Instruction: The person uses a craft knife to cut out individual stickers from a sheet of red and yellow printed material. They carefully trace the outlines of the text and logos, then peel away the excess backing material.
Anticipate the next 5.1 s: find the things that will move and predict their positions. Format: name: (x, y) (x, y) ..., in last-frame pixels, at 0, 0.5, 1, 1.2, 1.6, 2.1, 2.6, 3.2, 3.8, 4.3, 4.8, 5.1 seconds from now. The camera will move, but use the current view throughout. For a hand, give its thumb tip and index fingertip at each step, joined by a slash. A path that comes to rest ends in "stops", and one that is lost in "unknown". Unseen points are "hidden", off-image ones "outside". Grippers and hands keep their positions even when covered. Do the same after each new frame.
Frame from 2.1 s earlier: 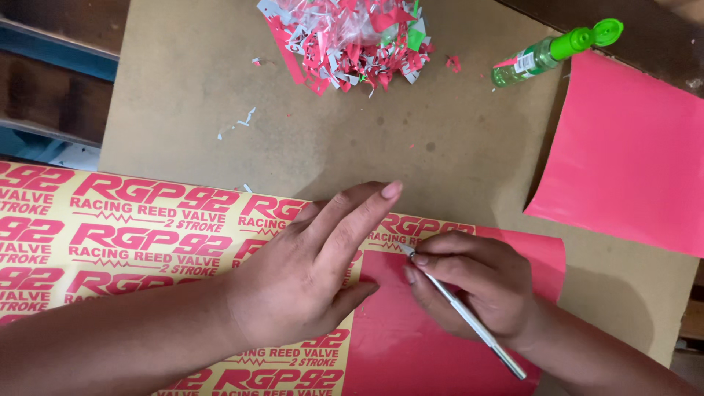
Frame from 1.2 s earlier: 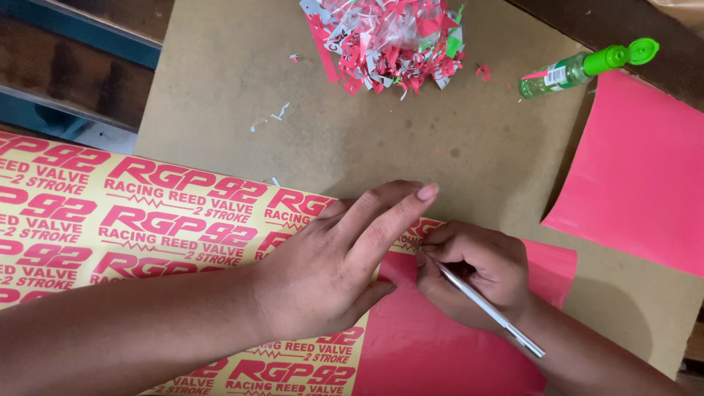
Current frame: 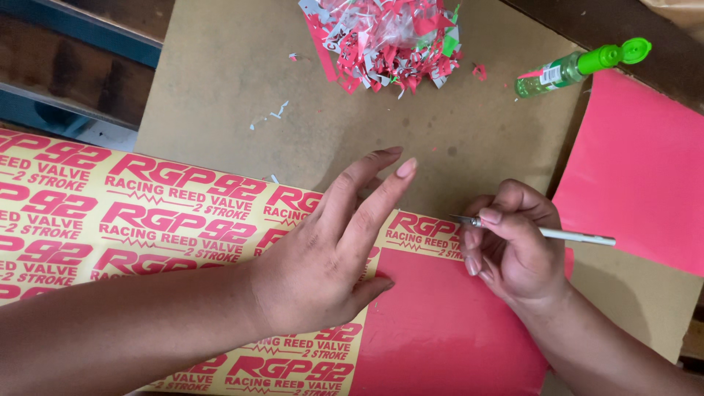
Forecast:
silver craft knife: (535, 231) (524, 256) (523, 286) (571, 283) (537, 315) (532, 311) (534, 338) (547, 325) stops
left hand: (383, 278)/(404, 169) (382, 278)/(405, 170) (404, 271)/(464, 272) (401, 288)/(439, 243) (386, 264)/(404, 176) (444, 361)/(481, 335) (492, 318)/(512, 237) (478, 314)/(517, 231) (463, 309)/(514, 230) (467, 310)/(512, 227) stops
right hand: (485, 216)/(497, 227) (455, 225)/(474, 238) (465, 235)/(480, 250) (528, 236)/(539, 248) (478, 276)/(492, 280) (484, 272)/(491, 272) (490, 287)/(506, 293) (487, 268)/(497, 286) (484, 270)/(498, 284) (485, 271)/(492, 281) (481, 269)/(492, 284) (483, 268)/(498, 283)

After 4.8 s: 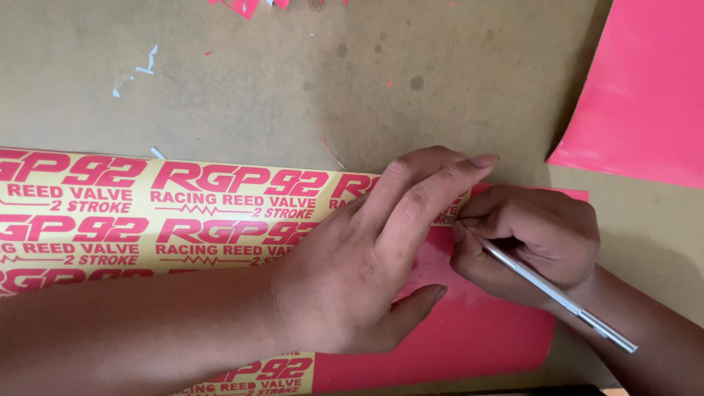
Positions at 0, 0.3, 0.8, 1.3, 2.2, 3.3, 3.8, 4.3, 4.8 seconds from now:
silver craft knife: (544, 285) (544, 283) (548, 284) (539, 288) (528, 307) (531, 296) (532, 297) (537, 300) (530, 298)
left hand: (430, 289)/(479, 165) (429, 287)/(477, 164) (434, 291)/(469, 142) (435, 294)/(459, 133) (431, 274)/(468, 146) (428, 279)/(460, 131) (432, 278)/(461, 133) stops
right hand: (461, 223)/(474, 241) (462, 221)/(480, 240) (465, 223)/(474, 230) (462, 223)/(482, 237) (455, 246)/(480, 260) (454, 234)/(484, 257) (456, 231)/(484, 255) (461, 230)/(495, 257) (454, 234)/(487, 257)

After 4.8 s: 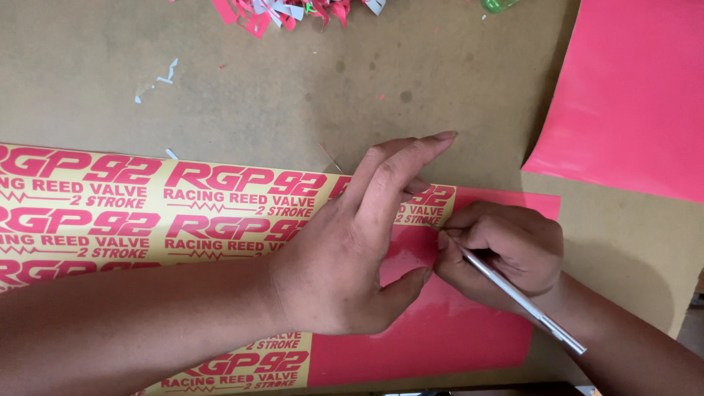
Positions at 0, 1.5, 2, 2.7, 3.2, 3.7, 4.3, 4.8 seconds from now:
right hand: (440, 232)/(470, 252) (445, 232)/(467, 247) (447, 226)/(465, 237) (448, 238)/(477, 257) (449, 231)/(478, 257) (445, 234)/(479, 256) (443, 236)/(475, 259) (450, 229)/(482, 253)

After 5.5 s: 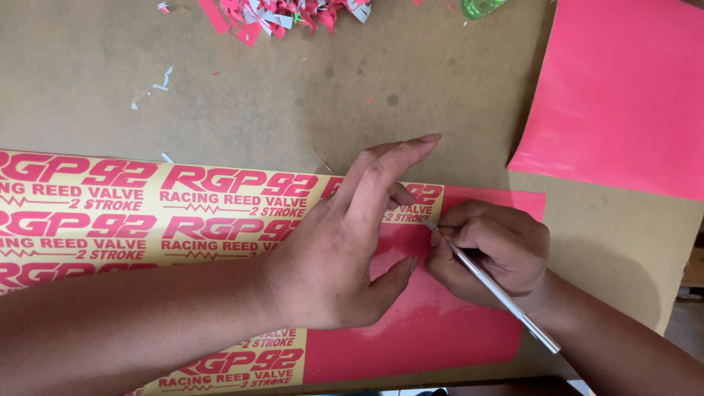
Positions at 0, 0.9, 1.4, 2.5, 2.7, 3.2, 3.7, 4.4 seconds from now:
silver craft knife: (492, 286) (490, 286) (489, 287) (491, 286) (484, 283) (488, 284) (496, 280) (516, 217)
left hand: (402, 261)/(428, 145) (401, 261)/(428, 146) (401, 259)/(428, 145) (405, 265)/(429, 149) (404, 261)/(428, 150) (401, 248)/(425, 146) (395, 230)/(421, 138) (277, 89)/outside
right hand: (435, 230)/(466, 251) (432, 232)/(463, 253) (433, 232)/(458, 252) (438, 245)/(451, 243) (435, 245)/(445, 242) (436, 250)/(448, 246) (436, 249)/(453, 246) (454, 172)/(466, 186)

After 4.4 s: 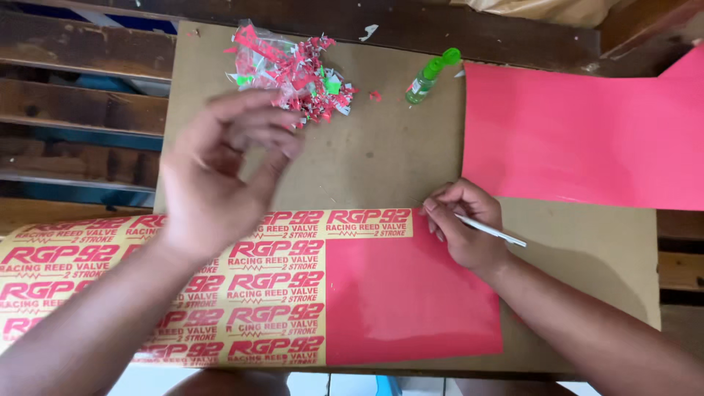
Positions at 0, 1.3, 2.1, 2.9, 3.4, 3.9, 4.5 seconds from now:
silver craft knife: (482, 228) (356, 226) (418, 208) (429, 199) (480, 211) (456, 222) (392, 250)
red and yellow printed sticker sheet: (264, 286) (264, 286) (241, 281) (242, 278) (258, 284) (203, 296) (162, 308)
left hand: (297, 146)/(274, 95) (204, 131)/(177, 88) (326, 209)/(321, 139) (337, 220)/(331, 148) (356, 256)/(353, 181) (344, 247)/(357, 202) (338, 230)/(348, 225)
right hand: (428, 203)/(439, 211) (332, 214)/(344, 201) (394, 200)/(417, 176) (391, 204)/(421, 178) (431, 201)/(465, 184) (396, 204)/(448, 189) (354, 221)/(387, 214)

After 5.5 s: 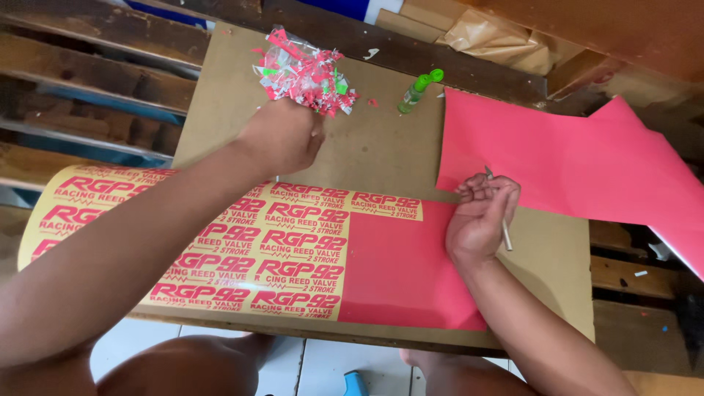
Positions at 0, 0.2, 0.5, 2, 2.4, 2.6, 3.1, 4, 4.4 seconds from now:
silver craft knife: (499, 210) (540, 210) (453, 244) (509, 271) (530, 243) (523, 224) (544, 211) (665, 243) outside
red and yellow printed sticker sheet: (269, 243) (269, 243) (281, 235) (340, 246) stops
thin strip of excess vinyl: hidden hidden hidden hidden hidden hidden (505, 190) (587, 207) (702, 102)
left hand: (311, 137)/(307, 141) (311, 138)/(313, 140) (317, 139)/(318, 145) (469, 197)/(497, 182) (477, 198)/(506, 177) (484, 202)/(520, 174) (474, 245)/(510, 198) (472, 245)/(490, 209) (468, 245)/(479, 217)
right hand: (515, 189)/(495, 185) (564, 201)/(527, 181) (420, 226)/(435, 219) (487, 249)/(494, 246) (498, 233)/(514, 223) (485, 217)/(510, 207) (510, 184)/(532, 190) (636, 207)/(671, 218) outside

